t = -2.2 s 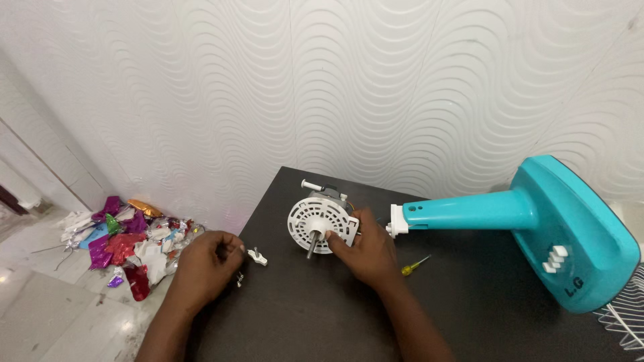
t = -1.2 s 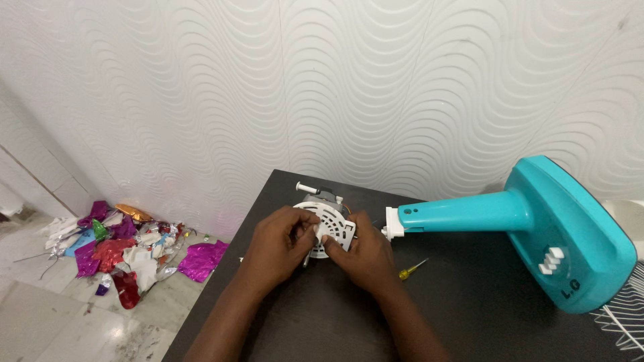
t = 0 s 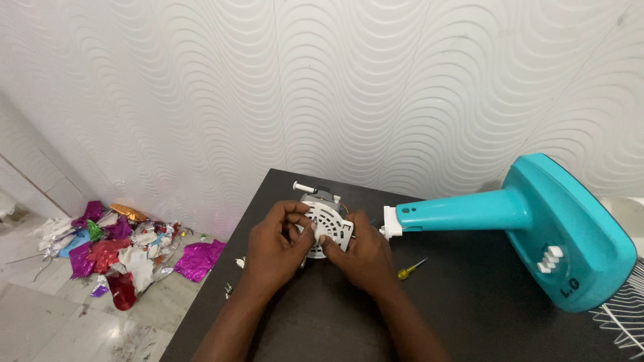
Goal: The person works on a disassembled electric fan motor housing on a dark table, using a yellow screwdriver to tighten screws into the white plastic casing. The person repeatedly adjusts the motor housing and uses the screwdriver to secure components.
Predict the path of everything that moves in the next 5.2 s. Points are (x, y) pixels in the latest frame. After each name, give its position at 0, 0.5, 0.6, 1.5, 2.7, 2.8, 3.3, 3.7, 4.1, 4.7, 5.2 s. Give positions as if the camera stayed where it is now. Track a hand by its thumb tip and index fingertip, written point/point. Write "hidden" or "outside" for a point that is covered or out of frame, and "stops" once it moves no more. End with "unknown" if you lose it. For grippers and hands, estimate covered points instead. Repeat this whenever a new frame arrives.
left hand: (313, 228)/(307, 208) (313, 227)/(309, 216) (311, 227)/(308, 216) (311, 229)/(303, 217) (312, 229)/(304, 218) (313, 228)/(305, 218) (314, 233)/(307, 223) (314, 231)/(305, 223) (316, 234)/(306, 223) (318, 228)/(307, 221) (293, 210)/(291, 200)

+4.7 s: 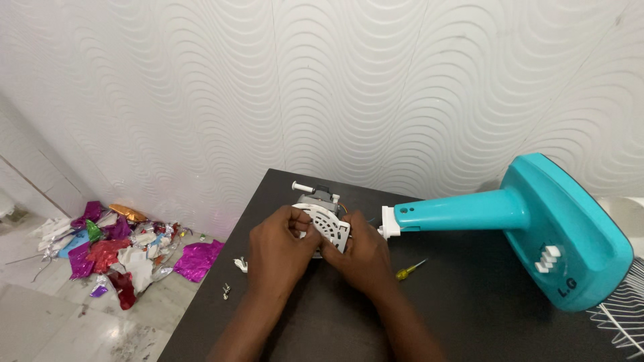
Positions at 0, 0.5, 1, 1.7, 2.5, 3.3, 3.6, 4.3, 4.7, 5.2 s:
left hand: (315, 228)/(304, 221) (289, 210)/(288, 200) (293, 214)/(292, 205) (315, 222)/(312, 215) (318, 221)/(314, 213) (314, 220)/(308, 218) (317, 216)/(305, 222) (315, 214)/(307, 223) (315, 217)/(305, 225) (321, 224)/(311, 223)

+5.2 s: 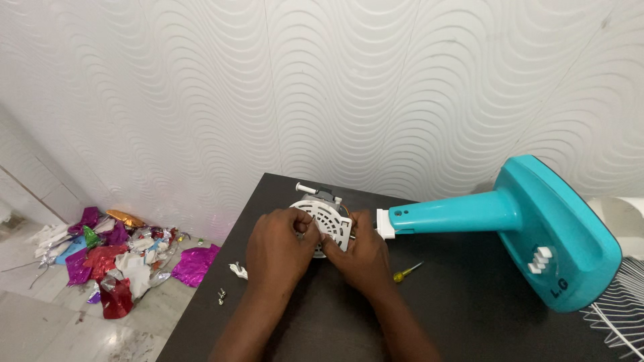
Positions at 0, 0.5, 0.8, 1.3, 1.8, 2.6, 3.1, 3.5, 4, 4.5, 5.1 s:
fan motor with white vented cover: (318, 223) (317, 224) (317, 224) (317, 223) (317, 224) (318, 224) (315, 227) (313, 232) (311, 230) (307, 231) (305, 231)
left hand: (316, 229)/(306, 228) (313, 223)/(303, 230) (315, 228)/(303, 228) (318, 227)/(304, 226) (317, 227)/(304, 225) (317, 228)/(305, 223) (290, 205)/(282, 208) (286, 201)/(289, 208) (296, 198)/(304, 203) stops
right hand: (324, 236)/(346, 220) (323, 237)/(345, 222) (323, 239)/(346, 222) (322, 238)/(346, 222) (325, 238)/(347, 220) (324, 239)/(347, 223) (325, 238)/(349, 222) (324, 245)/(347, 227) (324, 241)/(344, 225) (318, 241)/(340, 222) (317, 239)/(339, 206)

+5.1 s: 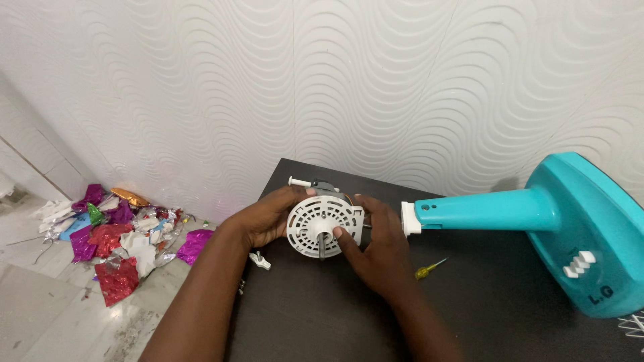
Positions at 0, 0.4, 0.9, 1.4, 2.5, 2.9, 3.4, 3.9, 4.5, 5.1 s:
fan motor with white vented cover: (322, 222) (319, 223) (319, 222) (321, 221) (324, 219) (322, 216) (316, 211) (316, 211) (318, 209) (321, 211)
bunch of small metal screws: (241, 287) (241, 287) (241, 287) (241, 287) hidden hidden (240, 289) (241, 293) (287, 287) (327, 283)
left hand: (314, 187)/(323, 198) (314, 187)/(323, 197) (313, 185)/(322, 196) (312, 187)/(325, 197) (311, 183)/(326, 193) (310, 182)/(325, 194) (303, 177)/(319, 191) stops
right hand: (336, 231)/(359, 197) (336, 254)/(344, 202) (317, 252)/(325, 204) (319, 250)/(329, 204) (320, 246)/(327, 212) (335, 261)/(342, 232) (248, 318)/(243, 294) (247, 318)/(235, 295) (315, 308)/(303, 301) (328, 287)/(325, 281)

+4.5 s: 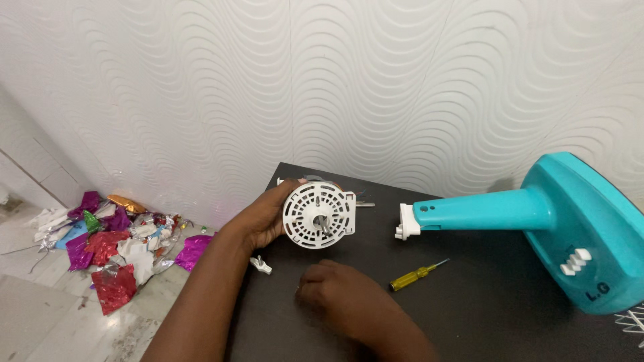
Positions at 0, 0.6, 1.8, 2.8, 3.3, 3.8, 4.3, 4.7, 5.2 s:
fan motor with white vented cover: (317, 212) (320, 214) (328, 211) (331, 212) stops
small metal screw: (318, 201) (318, 201) hidden hidden hidden hidden (338, 209) (338, 207) (340, 201)
bunch of small metal screws: (286, 290) (327, 285) (328, 277) stops
left hand: (301, 181)/(318, 192) (305, 179)/(319, 193) (317, 178)/(326, 191) (315, 182)/(327, 190) (330, 206)/(315, 188) (330, 203)/(314, 187) (329, 203)/(313, 186) (326, 201)/(314, 186) (325, 197)/(313, 186)
right hand: (315, 310)/(302, 303) (328, 289)/(324, 283) (322, 240)/(341, 197) (329, 232)/(344, 199) (331, 231)/(346, 199) (334, 223)/(352, 204) (332, 215)/(345, 206) (332, 214)/(342, 204) (333, 203)/(351, 207)

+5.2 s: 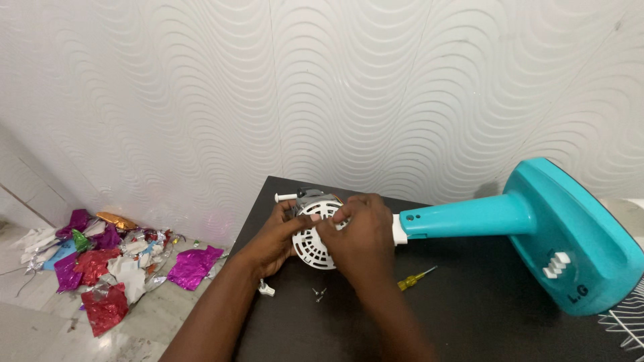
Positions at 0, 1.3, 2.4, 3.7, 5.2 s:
fan motor with white vented cover: (323, 230) (317, 219) (314, 220) stops
small metal screw: (328, 220) (332, 235) (328, 238) (352, 231) (349, 231)
right hand: (322, 222)/(339, 225) (325, 242)/(329, 216) (324, 244)/(327, 220) (340, 226)/(346, 228) (341, 223)/(343, 227)

